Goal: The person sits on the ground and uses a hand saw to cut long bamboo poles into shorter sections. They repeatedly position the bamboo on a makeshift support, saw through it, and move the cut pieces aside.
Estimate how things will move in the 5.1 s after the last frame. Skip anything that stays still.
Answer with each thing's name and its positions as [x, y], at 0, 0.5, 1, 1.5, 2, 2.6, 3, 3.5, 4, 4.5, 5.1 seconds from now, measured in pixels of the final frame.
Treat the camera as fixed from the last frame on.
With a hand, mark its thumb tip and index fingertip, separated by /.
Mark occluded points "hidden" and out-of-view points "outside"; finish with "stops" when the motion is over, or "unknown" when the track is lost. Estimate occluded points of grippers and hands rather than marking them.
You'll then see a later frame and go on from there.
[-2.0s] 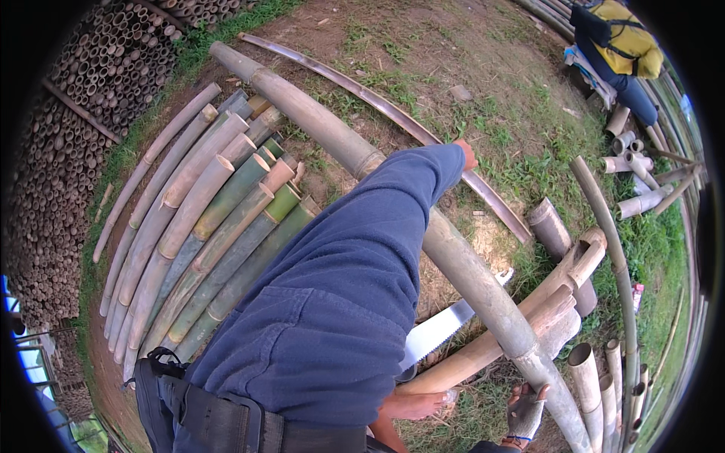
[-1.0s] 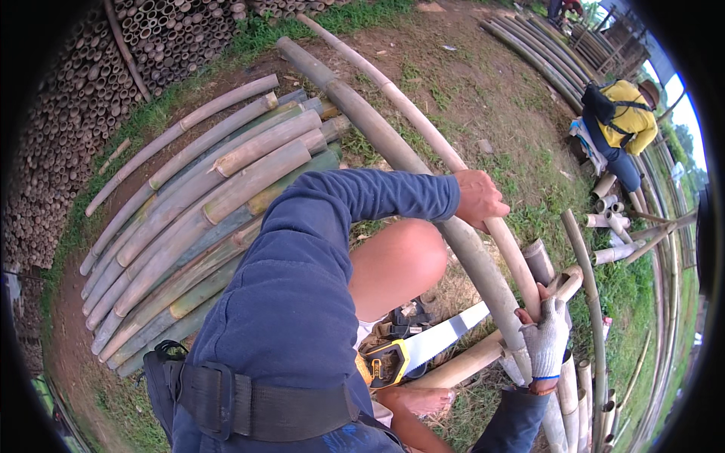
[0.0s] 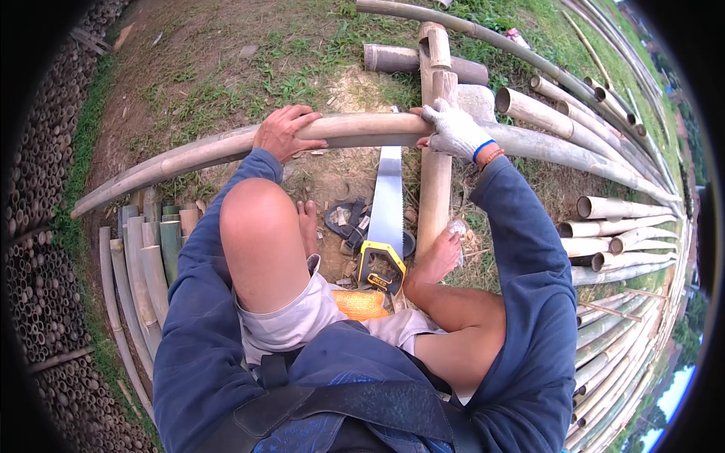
split bamboo strip: [232, 144] [234, 143] [232, 142] [223, 144] [227, 144] [297, 132] [258, 136] [251, 136] [213, 146] [251, 137] [261, 134]
hand saw with yellow and black handle: [386, 221] [386, 221] [386, 221] [388, 215] [491, 313] [478, 168] [458, 154] [456, 157] [462, 183] [450, 145] [442, 149]
left hand: [325, 144]/[318, 116] [326, 144]/[322, 115] [329, 143]/[324, 114] [330, 143]/[325, 115] [330, 144]/[326, 116] [344, 140]/[353, 105] [411, 142]/[402, 109] [409, 153]/[405, 114] [410, 152]/[405, 117] [408, 150]/[405, 113] [406, 149]/[406, 109]
right hand: [423, 140]/[421, 111] [465, 196]/[461, 169] [421, 268]/[417, 244] [358, 284]/[375, 262] [493, 405]/[527, 371] [482, 242]/[499, 231] [457, 221]/[472, 212] [453, 222]/[468, 211] [472, 267]/[486, 252] [450, 208]/[466, 195] [438, 212]/[457, 192]

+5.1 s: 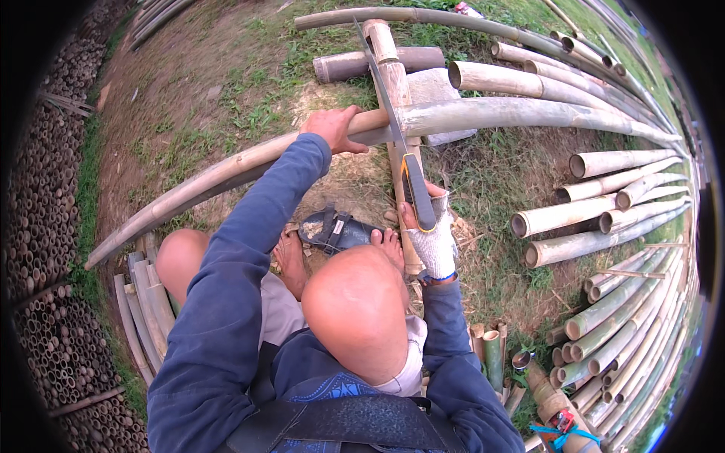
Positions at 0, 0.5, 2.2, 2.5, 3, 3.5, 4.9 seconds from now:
split bamboo strip: [227, 169] [234, 167] [188, 203] [171, 213] [167, 217] [200, 190] [249, 169]
hand saw with yellow and black handle: [400, 142] [397, 146] [441, 168] [437, 162] [436, 164] [437, 173] [437, 183]
left hand: [365, 151]/[358, 111] [363, 150]/[357, 110] [375, 156]/[362, 117] [386, 135]/[366, 113] [384, 132]/[364, 112] [378, 133]/[361, 111] [365, 134]/[351, 110]
right hand: [401, 205]/[418, 181] [396, 209]/[413, 185] [456, 240]/[466, 223] [458, 229]/[469, 212] [448, 227]/[461, 210] [441, 235]/[455, 217] [426, 243]/[447, 213]

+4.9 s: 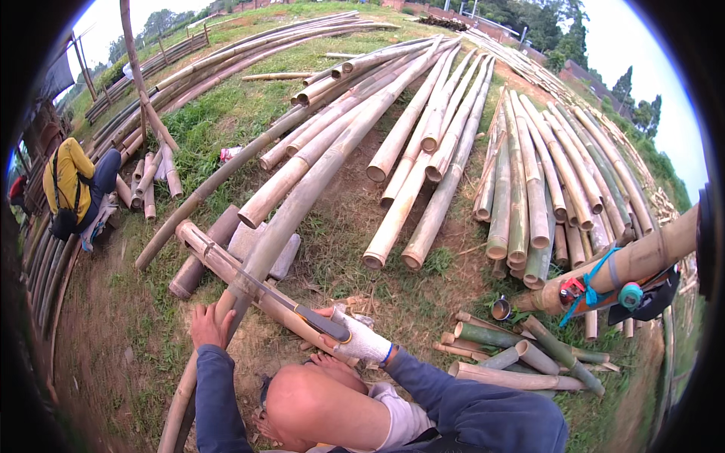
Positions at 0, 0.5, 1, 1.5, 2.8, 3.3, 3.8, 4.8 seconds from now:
split bamboo strip: [185, 391] [211, 409] [196, 444] [205, 432] outside [188, 436] stops
hand saw with yellow and black handle: [289, 304] [286, 302] [285, 301] [287, 302] [272, 311] [279, 313] [246, 295] [310, 331]
long gray-green bamboo pole: [255, 272] [255, 272] [255, 272] [255, 272] [238, 289] stops
left hand: [234, 313]/[214, 305] [259, 343]/[244, 334] [266, 341]/[248, 334] [230, 404]/[215, 390] [233, 351]/[213, 320] [255, 312]/[227, 282] [246, 311]/[219, 289] [240, 333]/[214, 313]
right hand: [322, 342]/[314, 313] [321, 340]/[315, 312] [325, 339]/[318, 314] [325, 337]/[320, 312] [316, 349]/[317, 320] [323, 345]/[316, 320] [288, 326]/[276, 301] [351, 367]/[342, 344]

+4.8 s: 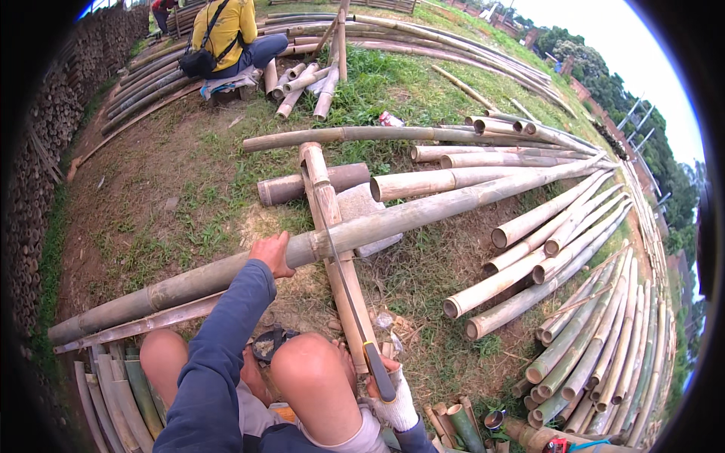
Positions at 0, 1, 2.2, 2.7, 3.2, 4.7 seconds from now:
hand saw with yellow and black handle: [358, 323] [333, 241] [342, 264] [366, 322] [372, 349] [339, 256]
right hand: [365, 376]/[375, 353] [342, 294]/[350, 267] [362, 325]/[371, 305] [376, 369]/[385, 346] [387, 405]/[396, 385] [345, 309]/[354, 279]

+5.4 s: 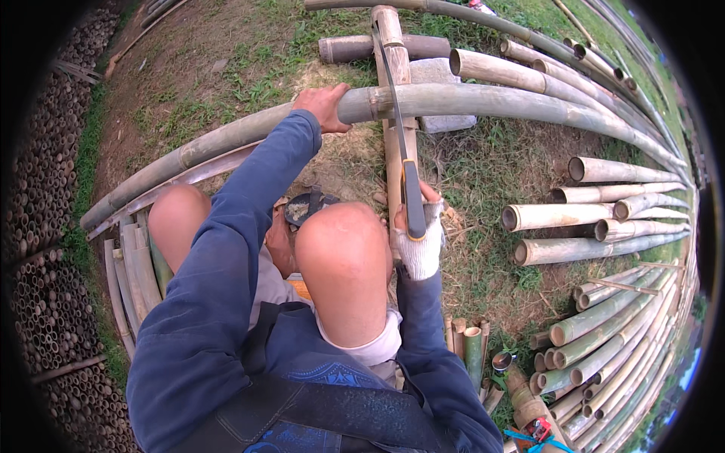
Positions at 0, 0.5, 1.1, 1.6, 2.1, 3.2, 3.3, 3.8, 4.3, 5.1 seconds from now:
hand saw with yellow and black handle: [403, 147] [401, 128] [401, 124] [402, 138] [414, 215] [409, 185] [415, 239] [407, 136] [411, 170] [423, 205]
right hand: [403, 216]/[419, 193] [400, 200]/[416, 176] [397, 188]/[414, 158] [401, 210]/[419, 184] [411, 274]/[430, 254] [408, 246]/[426, 223] [413, 292]/[431, 270] [410, 195]/[427, 174] [411, 239]/[428, 215] [426, 296]/[440, 275]

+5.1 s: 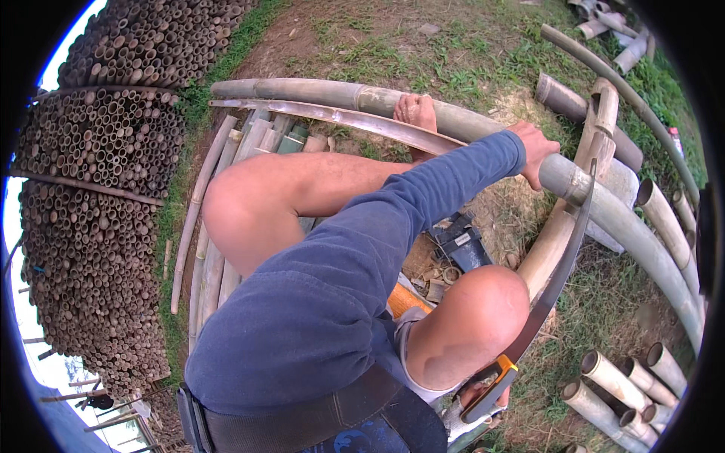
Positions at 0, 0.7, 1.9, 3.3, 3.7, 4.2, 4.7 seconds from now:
hand saw with yellow and black handle: [546, 304] [573, 239] [579, 219] [525, 317] [581, 208] [574, 219] [536, 277]
long gray-green bamboo pole: [589, 193] [584, 193] [586, 194] [578, 193] [582, 190] [580, 189] [576, 183]
right hand: [489, 378]/[513, 370] [538, 297]/[560, 289] [547, 279]/[568, 268] [498, 350]/[520, 343] [553, 248]/[575, 237] [540, 266]/[565, 253] [503, 318]/[528, 306]

